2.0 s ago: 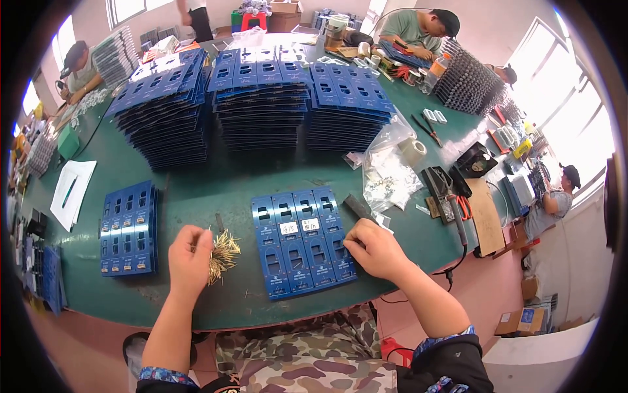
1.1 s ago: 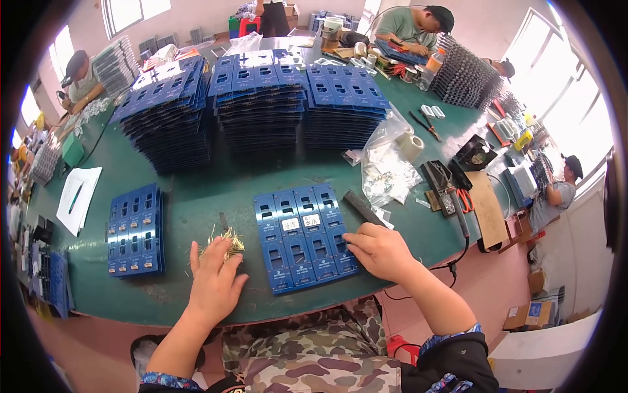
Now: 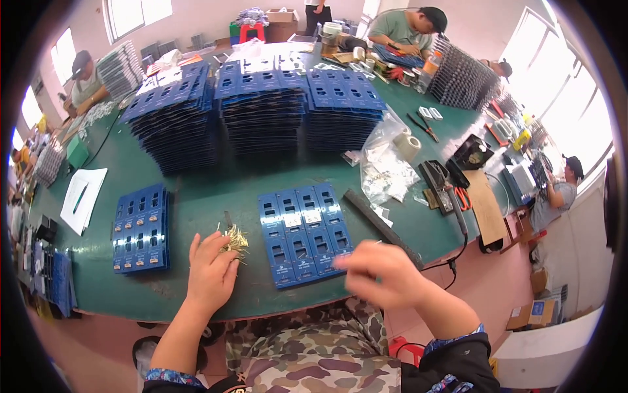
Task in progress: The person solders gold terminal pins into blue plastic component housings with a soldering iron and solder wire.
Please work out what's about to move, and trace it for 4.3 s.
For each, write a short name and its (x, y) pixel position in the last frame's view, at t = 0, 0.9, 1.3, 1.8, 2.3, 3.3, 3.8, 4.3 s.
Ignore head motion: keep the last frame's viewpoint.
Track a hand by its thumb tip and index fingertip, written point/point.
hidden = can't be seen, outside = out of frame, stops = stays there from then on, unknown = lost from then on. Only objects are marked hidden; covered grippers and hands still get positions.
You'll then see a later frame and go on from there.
blue panel with cutouts: (343, 89) (343, 89) (343, 89) (343, 89) (339, 92) (349, 149) (308, 224) (306, 230)
left hand: (232, 264)/(233, 255) (228, 264)/(228, 259) (227, 264)/(227, 260) (223, 264)/(222, 260) (227, 261)/(225, 259) (267, 270)/(263, 256) (285, 266)/(277, 251) (283, 270)/(273, 255)
right hand: (350, 289)/(341, 272) (522, 337)/(528, 333) (520, 262)/(521, 255) (465, 82)/(460, 89) (373, 106)/(383, 121) (407, 184)/(410, 195) (357, 250)/(361, 260) (352, 253)/(361, 263)

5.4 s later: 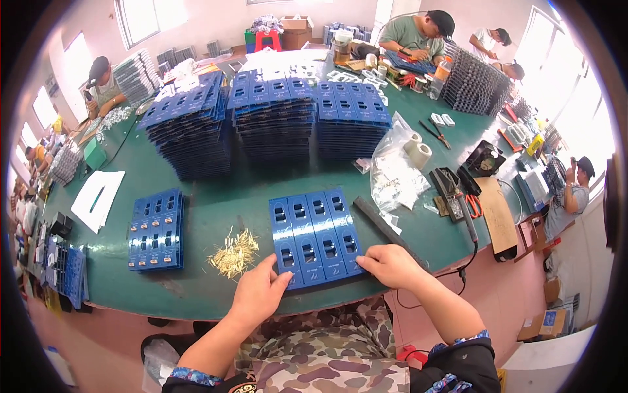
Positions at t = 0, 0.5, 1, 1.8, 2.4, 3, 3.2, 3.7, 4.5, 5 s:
long dark flat bar: (391, 234) (391, 234) (391, 234) (391, 234) (391, 234) (390, 232) (389, 229) (307, 239) (315, 235) (315, 235)
left hand: (289, 278)/(273, 257) (287, 280)/(272, 259) (282, 279)/(268, 256) (326, 282)/(319, 238) (332, 290)/(325, 244) (325, 291)/(318, 250) (305, 297)/(299, 263) (295, 304)/(294, 283) (287, 344)/(289, 336) (330, 331)/(328, 322)
right hand: (359, 260)/(373, 267) (358, 262)/(372, 268) (361, 259)/(371, 257) (336, 270)/(336, 240) (352, 265)/(355, 237) (390, 244)/(396, 227) (391, 238)/(394, 223) (321, 250)/(312, 235) (353, 318)/(349, 310) (340, 328)/(342, 324)

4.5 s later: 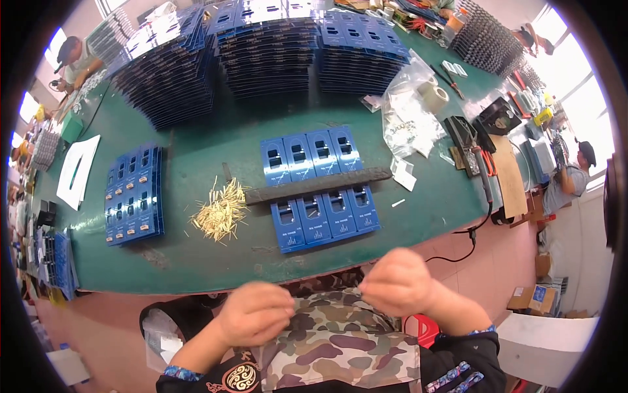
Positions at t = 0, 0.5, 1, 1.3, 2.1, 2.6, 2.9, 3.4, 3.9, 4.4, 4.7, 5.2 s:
gray soldering iron: (484, 177) (484, 177) (484, 177) (484, 177) (477, 174) (406, 237) (378, 233) (432, 258) (440, 216) (425, 214) (468, 208) (497, 201)
left hand: (290, 319)/(292, 310) (335, 296)/(331, 284) (312, 320)/(309, 310) (340, 310)/(332, 304) (347, 283)/(348, 279) (409, 269)/(414, 267) (385, 247)/(394, 245) (388, 278)/(395, 276) (328, 226)/(337, 210) (330, 224)/(345, 206) (328, 224)/(342, 208) (326, 221)/(337, 208)
right hand: (365, 287)/(362, 279) (345, 291)/(347, 287) (369, 303)/(372, 298) (366, 305)/(368, 299) (475, 183)/(481, 183) (413, 265)/(421, 256) (392, 306)/(404, 299) (428, 286)/(434, 249) (445, 225)/(445, 214) (426, 219)/(429, 211) (466, 215)/(472, 208) (490, 199)/(491, 195)

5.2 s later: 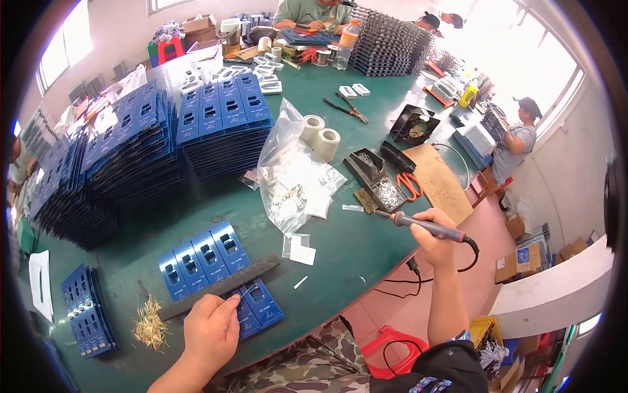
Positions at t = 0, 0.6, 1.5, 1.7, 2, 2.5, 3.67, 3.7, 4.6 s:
gray soldering iron: (422, 226) (425, 241) (415, 237) (355, 280) (324, 281) stops
right hand: (414, 225)/(414, 220) (435, 242)/(433, 234) (423, 230)/(422, 233) (377, 280)/(371, 267) (337, 285)/(336, 274) stops

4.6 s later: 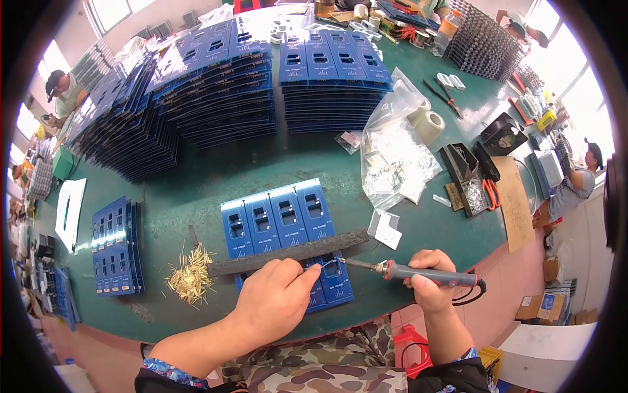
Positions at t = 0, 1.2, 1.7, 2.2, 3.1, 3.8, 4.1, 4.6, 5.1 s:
gray soldering iron: (413, 273) (415, 276) (413, 283) (416, 281) (412, 284) (370, 310) (393, 297) (390, 281) (386, 282)
thin silver solder wire: (329, 262) (331, 265) (335, 273) (335, 273) (336, 274) (350, 328) (304, 291) (301, 268) (301, 269)
left hand: (303, 288)/(317, 270) (306, 289)/(319, 273) (315, 293)/(324, 279) (315, 293)/(324, 279) (317, 294)/(325, 281) (338, 339)/(344, 331) (291, 310)/(298, 304) (283, 289)/(288, 276) (282, 289)/(288, 276)
right hand: (411, 279)/(413, 268) (415, 282)/(417, 270) (411, 288)/(414, 277) (416, 286)/(417, 276) (411, 290)/(414, 279) (355, 329)/(365, 304) (386, 312)/(389, 291) (383, 286)/(385, 273) (381, 288)/(382, 274)

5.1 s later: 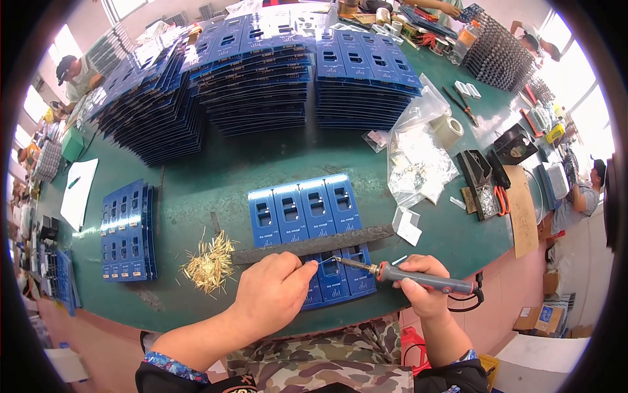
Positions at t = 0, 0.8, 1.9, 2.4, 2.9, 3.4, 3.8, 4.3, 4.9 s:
gray soldering iron: (405, 277) (405, 275) (405, 279) (406, 281) (405, 281) (404, 282) (415, 284) (409, 284) (416, 284)
thin silver solder wire: (326, 260) (327, 260) (327, 262) (327, 263) (327, 262) (328, 263) (332, 271) (332, 272) hidden
right hand: (400, 282)/(402, 269) (399, 281)/(402, 268) (400, 283)/(402, 270) (400, 287)/(402, 273) (399, 287)/(401, 274) (397, 288)/(399, 274) (412, 288)/(413, 275) (405, 289)/(405, 277) (412, 288)/(412, 276)

